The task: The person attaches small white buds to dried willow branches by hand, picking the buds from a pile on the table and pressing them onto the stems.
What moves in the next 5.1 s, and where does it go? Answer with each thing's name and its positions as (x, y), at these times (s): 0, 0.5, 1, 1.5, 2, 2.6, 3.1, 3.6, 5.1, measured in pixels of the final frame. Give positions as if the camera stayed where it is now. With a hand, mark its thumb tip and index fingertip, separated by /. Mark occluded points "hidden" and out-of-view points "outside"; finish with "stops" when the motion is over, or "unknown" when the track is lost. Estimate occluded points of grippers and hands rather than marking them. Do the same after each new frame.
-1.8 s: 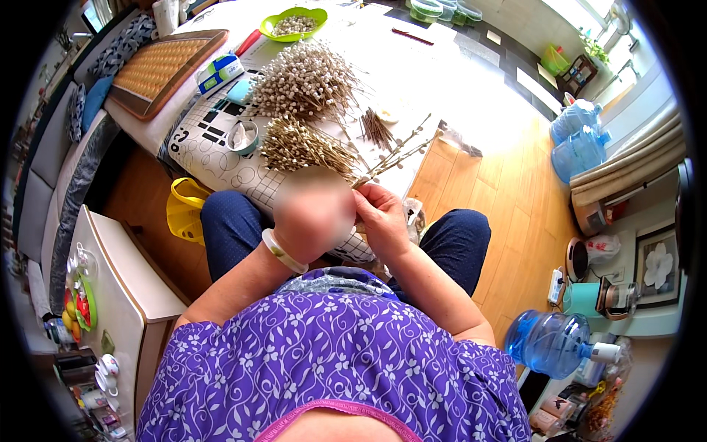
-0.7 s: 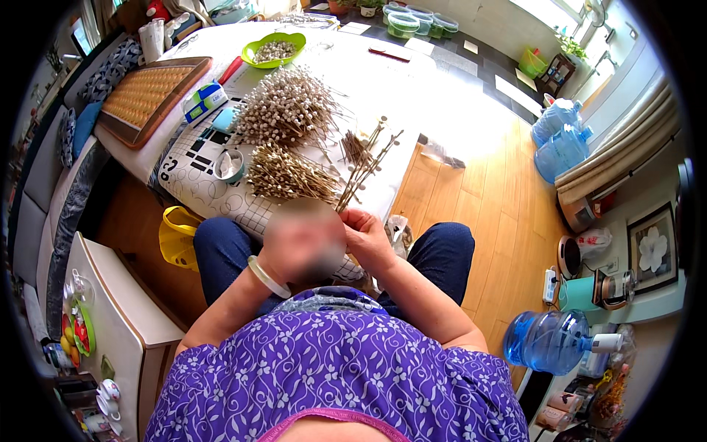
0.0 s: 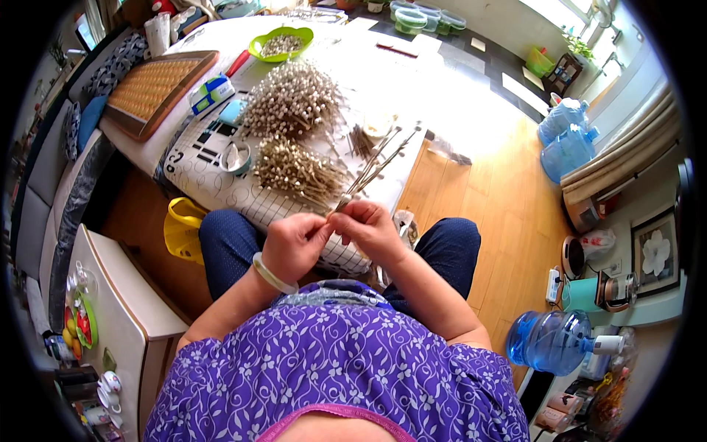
bunch of willow branches with white buds: (373, 169) (357, 169) (357, 158) (326, 169) (347, 152) (349, 145) (343, 146) (340, 141) (348, 142)
left hand: (327, 227)/(327, 225) (328, 224)/(333, 227) (334, 227)/(337, 217) (334, 212)/(339, 211) (337, 208)/(338, 209) (345, 198)/(341, 200) (346, 206)/(347, 206) (350, 203)/(348, 202) (353, 207)/(354, 207)
right hand: (334, 219)/(334, 224) (336, 217)/(333, 220) (340, 217)/(340, 219) (338, 220)/(341, 223) (338, 218)/(340, 223) (345, 211)/(346, 211) (348, 218)/(352, 221) (347, 212)/(353, 215) (349, 220)/(351, 216)

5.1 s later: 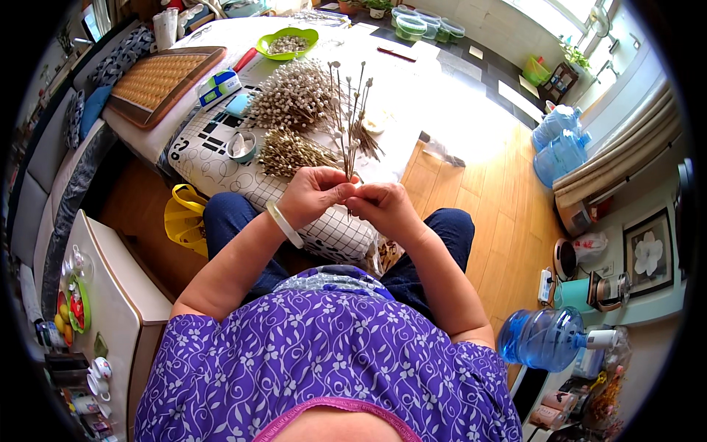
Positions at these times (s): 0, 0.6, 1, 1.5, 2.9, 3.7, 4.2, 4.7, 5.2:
right hand: (349, 202)/(350, 199) (351, 193)/(350, 191) (350, 197)/(352, 197) (374, 206)/(371, 198) (345, 199)/(345, 203) (351, 200)/(354, 202) (351, 199)/(351, 198) (350, 201)/(352, 200) (351, 200)/(355, 203)

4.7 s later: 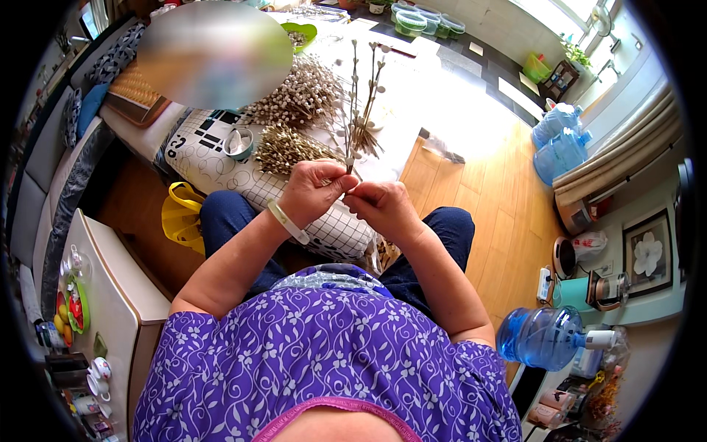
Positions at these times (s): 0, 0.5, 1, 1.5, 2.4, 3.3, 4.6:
bunch of willow branches with white buds: (357, 117) (355, 119) (344, 117) (347, 119) (343, 112) (343, 110) (349, 123)
left hand: (354, 184)/(351, 184) (352, 192)/(355, 179) (354, 184)/(351, 183) (355, 190)/(355, 187) (348, 186)/(347, 186) (343, 184)/(344, 182) (341, 195)/(343, 191)

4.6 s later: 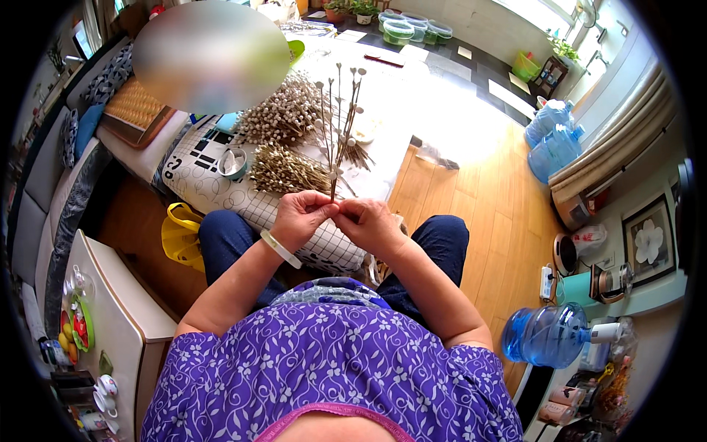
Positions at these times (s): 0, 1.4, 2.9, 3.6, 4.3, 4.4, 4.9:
bunch of willow branches with white buds: (337, 138) (288, 118) (283, 120) (288, 121) (296, 120) (299, 121) (329, 120)
thin glue applicator stick: hidden (384, 131) (327, 165) (331, 162) (382, 130) hidden hidden
left hand: (334, 209)/(335, 205) (311, 158)/(312, 158) (310, 151)/(311, 154) (312, 151)/(313, 154) (317, 163)/(315, 164) (321, 166)/(318, 167) (334, 191)/(333, 191)
right hand: (338, 215)/(340, 216) (389, 127)/(393, 123) (335, 174)/(334, 174) (342, 167)/(341, 166) (389, 119)/(393, 123) (398, 113)/(402, 120) (330, 172)/(333, 177)

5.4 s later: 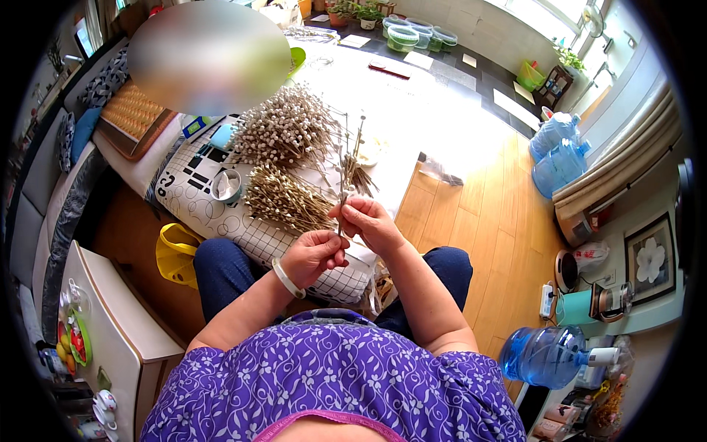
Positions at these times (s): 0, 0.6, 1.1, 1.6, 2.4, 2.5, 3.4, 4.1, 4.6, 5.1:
bunch of willow branches with white buds: (346, 175) (357, 169) (421, 82) (393, 98) stops
left hand: (338, 238)/(347, 244) (346, 230)/(353, 237) (337, 235)/(347, 233) (282, 238)/(314, 210) outside/(186, 410) (123, 430)/(121, 303) (283, 204)/(291, 208) (276, 211)/(281, 212) (302, 212)/(311, 214) (305, 218)/(314, 225)
right hand: (344, 208)/(337, 218) (347, 208)/(343, 219) (408, 98)/(408, 110) (411, 181)/(406, 181) (330, 208)/(333, 203) (314, 212)/(323, 206) (304, 220)/(310, 220) (319, 208)/(323, 207) (310, 217)/(311, 218) (310, 214)/(312, 218)

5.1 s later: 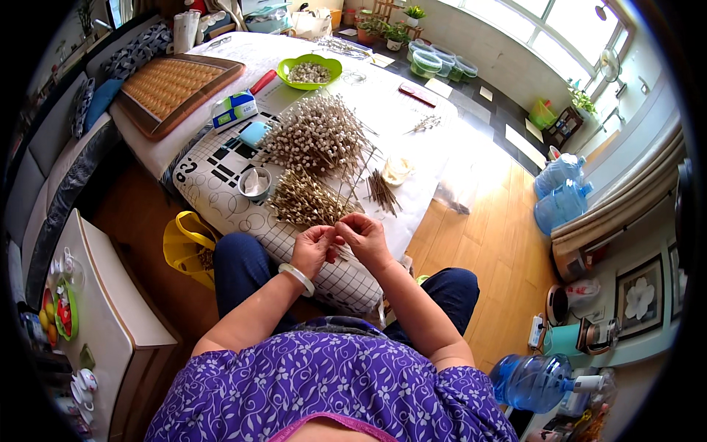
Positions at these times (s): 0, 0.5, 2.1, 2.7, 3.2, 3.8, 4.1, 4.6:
small bunch of budded willow sprigs: (356, 186) (353, 185) (352, 154) (360, 178) (362, 174) (363, 173) (360, 172) (352, 170)
left hand: (332, 227)/(339, 234) (336, 229)/(342, 232) (331, 204)/(338, 205) (343, 217)/(350, 220) (346, 220)/(352, 224) (345, 220)/(352, 219) (344, 218)/(349, 219) (338, 213)/(344, 212)
right hand: (339, 224)/(339, 227) (341, 223)/(340, 226) (354, 195)/(353, 196) (352, 216)/(352, 216) (355, 216)/(353, 216) (354, 214)/(351, 216) (400, 206)/(405, 205) (394, 206)/(399, 207)

